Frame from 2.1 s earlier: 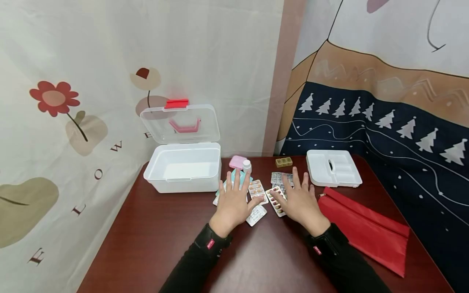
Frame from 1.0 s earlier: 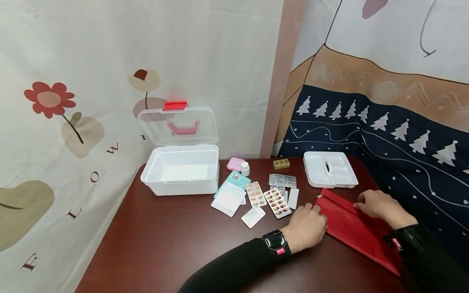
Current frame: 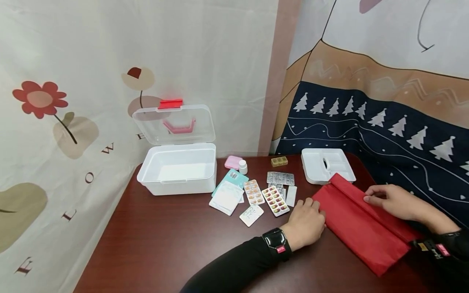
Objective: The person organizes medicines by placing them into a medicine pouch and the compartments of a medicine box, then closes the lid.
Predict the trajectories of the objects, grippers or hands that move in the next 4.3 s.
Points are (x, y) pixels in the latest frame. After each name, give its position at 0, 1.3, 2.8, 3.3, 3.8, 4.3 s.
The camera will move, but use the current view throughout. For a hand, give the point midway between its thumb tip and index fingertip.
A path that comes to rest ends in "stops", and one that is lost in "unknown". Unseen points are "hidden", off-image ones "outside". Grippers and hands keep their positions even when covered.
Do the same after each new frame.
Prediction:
red fabric pouch: (363, 224) (339, 207) (325, 203) stops
left hand: (325, 223) (334, 214) (312, 211) (310, 208) (303, 200) (265, 188)
right hand: (368, 201) (336, 190) (335, 184) stops

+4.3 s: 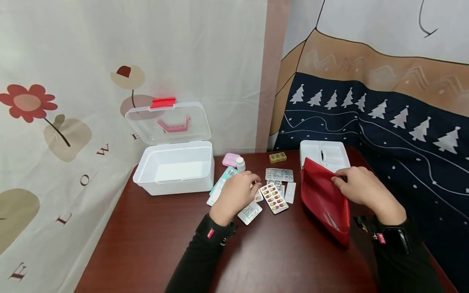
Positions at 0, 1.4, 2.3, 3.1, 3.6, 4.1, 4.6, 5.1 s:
small white blister pack: (250, 212) (262, 196) (328, 211) (328, 220) stops
left hand: (262, 186) (262, 194) (328, 210) (285, 189) (251, 183) (264, 192) (268, 192) (269, 182)

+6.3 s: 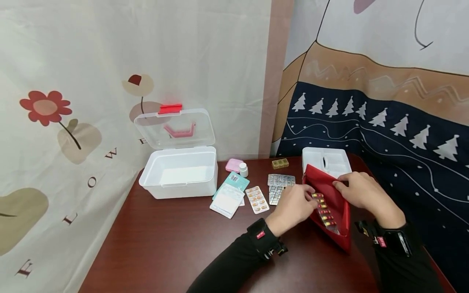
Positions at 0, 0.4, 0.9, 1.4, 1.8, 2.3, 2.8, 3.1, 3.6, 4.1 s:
red-and-yellow capsule blister pack: (323, 210) (328, 220) stops
left hand: (319, 198) (326, 210) (323, 202) (269, 189) (255, 193) (256, 199) (256, 204) (257, 200) (261, 193) (259, 183)

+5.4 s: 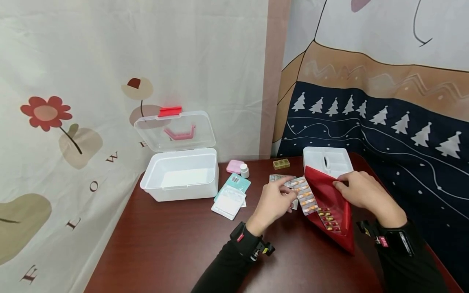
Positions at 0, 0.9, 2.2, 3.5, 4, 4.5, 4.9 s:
orange-and-white capsule blister pack: (304, 195) (327, 213) (328, 219) stops
silver blister pack of red pills: (278, 196) (278, 196) hidden (277, 196) (274, 196) (271, 193) (268, 191)
left hand: (298, 186) (324, 201) (300, 190) (279, 202) (274, 198) (268, 194) (269, 184)

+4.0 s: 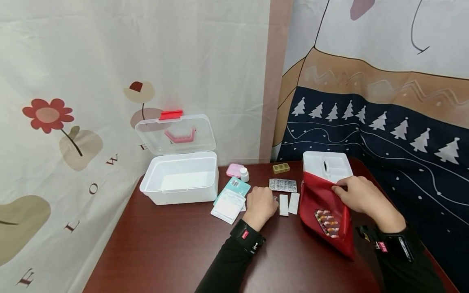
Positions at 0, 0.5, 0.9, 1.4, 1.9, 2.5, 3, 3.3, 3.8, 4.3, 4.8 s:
silver blister pack of red pills: (274, 199) (271, 197) (268, 195) (283, 187) (303, 196) (320, 212) (328, 220) stops
left hand: (274, 202) (268, 198) (269, 188) (278, 183) (298, 192) (317, 207) (324, 216) (325, 219) (328, 219) (318, 200) (284, 187)

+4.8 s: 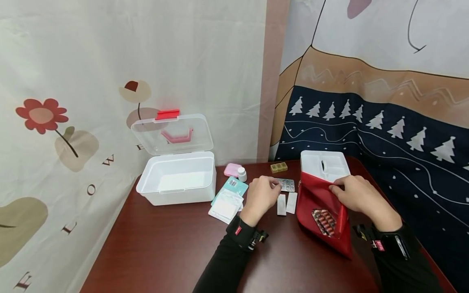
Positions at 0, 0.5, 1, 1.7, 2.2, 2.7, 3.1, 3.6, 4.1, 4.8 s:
white wrapped adhesive bandage: (281, 205) (281, 205) (283, 204) (282, 202) (281, 200) (287, 185) (300, 193) (301, 194) (307, 195) (307, 196)
left hand: (282, 186) (285, 207) (283, 217) (282, 208) (280, 210) (281, 182) (293, 188) (301, 190) (308, 192) (293, 207)

